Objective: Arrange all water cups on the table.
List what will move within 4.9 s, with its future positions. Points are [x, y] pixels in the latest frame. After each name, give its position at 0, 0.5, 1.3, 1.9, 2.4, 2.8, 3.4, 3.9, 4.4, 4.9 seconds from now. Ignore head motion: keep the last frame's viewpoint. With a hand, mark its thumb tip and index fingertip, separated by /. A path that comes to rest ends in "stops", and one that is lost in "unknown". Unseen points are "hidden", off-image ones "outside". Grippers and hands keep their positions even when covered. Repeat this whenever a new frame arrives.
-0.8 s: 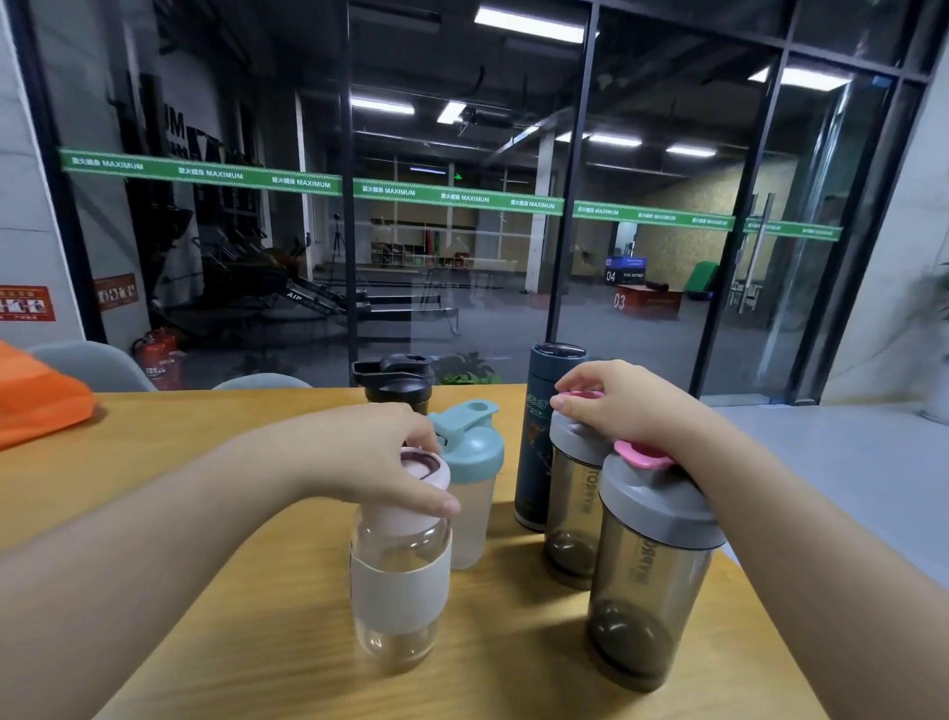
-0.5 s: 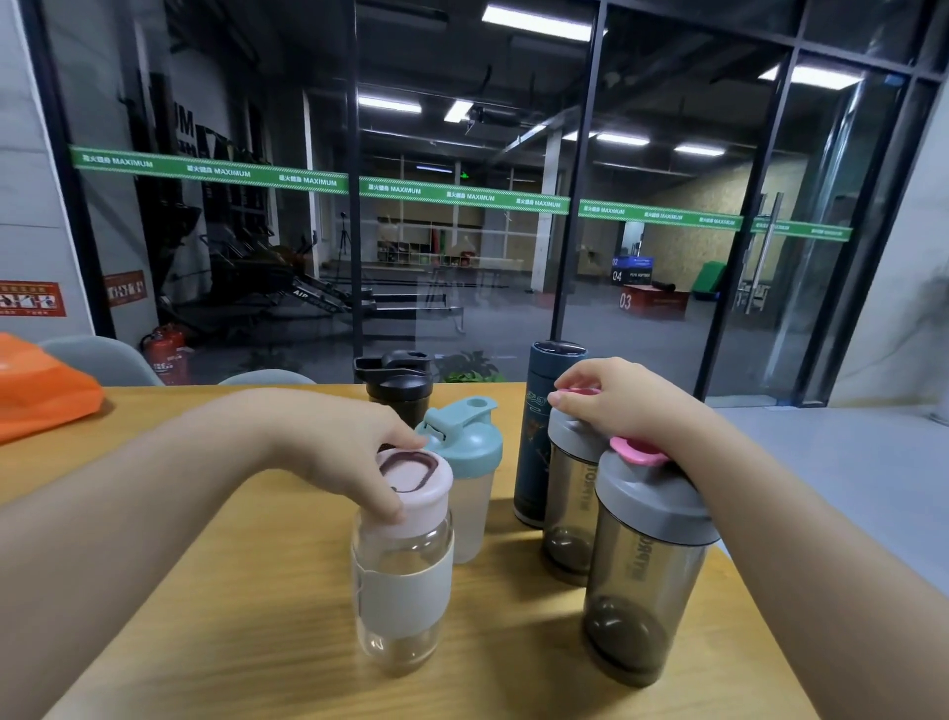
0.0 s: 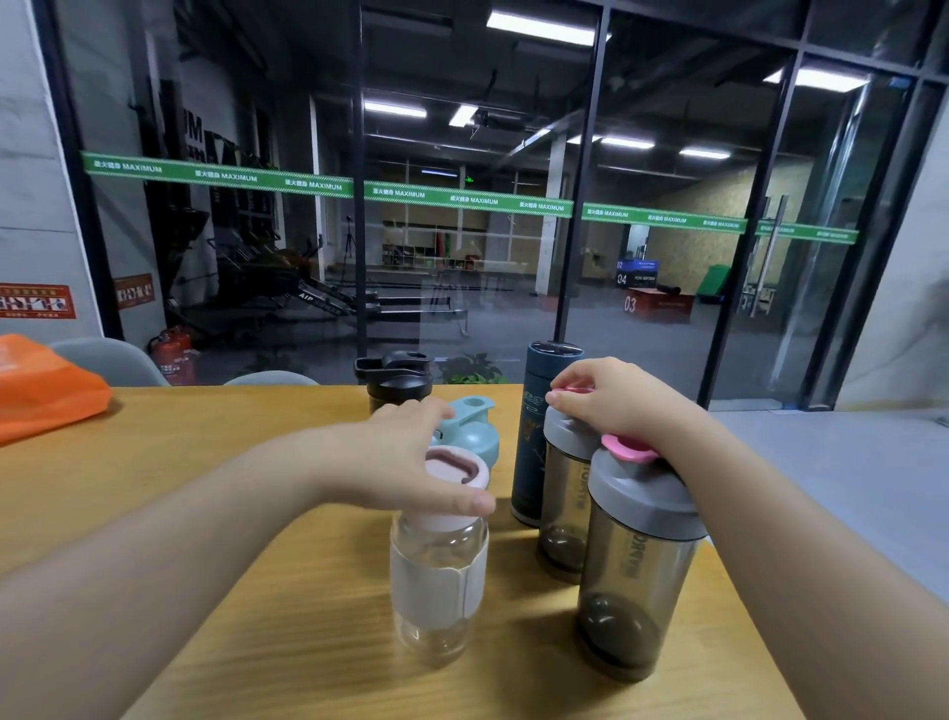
clear bottle with pale pink lid and white sleeve: [439, 560] [460, 553] [465, 548] [465, 548] [467, 549] [470, 522] [479, 516] [463, 486] stops
frosted shaker with teal lid: [472, 438] [472, 438] [444, 442] [404, 477] [379, 496] [358, 511] [392, 542] [443, 571] [494, 592] [510, 591]
left hand: [493, 502]/[464, 432] [498, 499]/[494, 430] [430, 410]/[493, 407] [380, 402]/[416, 395] [367, 435]/[383, 416] [369, 439]/[374, 429] [400, 449]/[410, 436] [452, 475]/[462, 446] [508, 498]/[513, 463] [520, 515]/[512, 488]
right hand: [545, 392]/[546, 388] [546, 392]/[545, 390] [543, 394]/[544, 387] [475, 447]/[452, 402] [464, 508]/[427, 445] [463, 481]/[433, 428] [450, 469]/[439, 417] [516, 383]/[507, 381] [540, 392]/[532, 394] [540, 395]/[531, 397]

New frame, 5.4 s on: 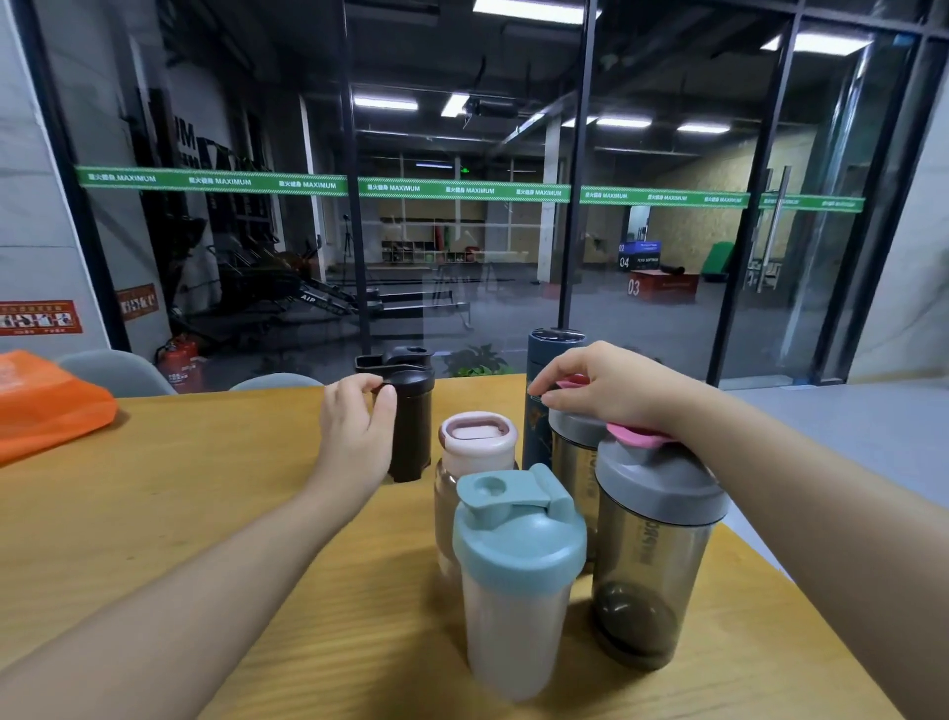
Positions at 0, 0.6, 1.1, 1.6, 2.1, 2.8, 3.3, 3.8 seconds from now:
black sport shaker bottle: [405, 420] [412, 415] [425, 420] [419, 428] [422, 430] [467, 411] stops
left hand: [383, 386]/[383, 378] [436, 375]/[424, 337] [450, 375]/[438, 339] [437, 363]/[427, 369] [428, 359]/[424, 382] [467, 381]/[464, 375] [451, 363]/[450, 369] [435, 442]/[476, 451]
right hand: [540, 397]/[525, 397] [534, 405]/[517, 402] [533, 401]/[517, 398] [532, 402]/[517, 397] [534, 400]/[521, 398] [585, 352]/[552, 348] [586, 346]/[557, 345] [592, 331]/[566, 332]

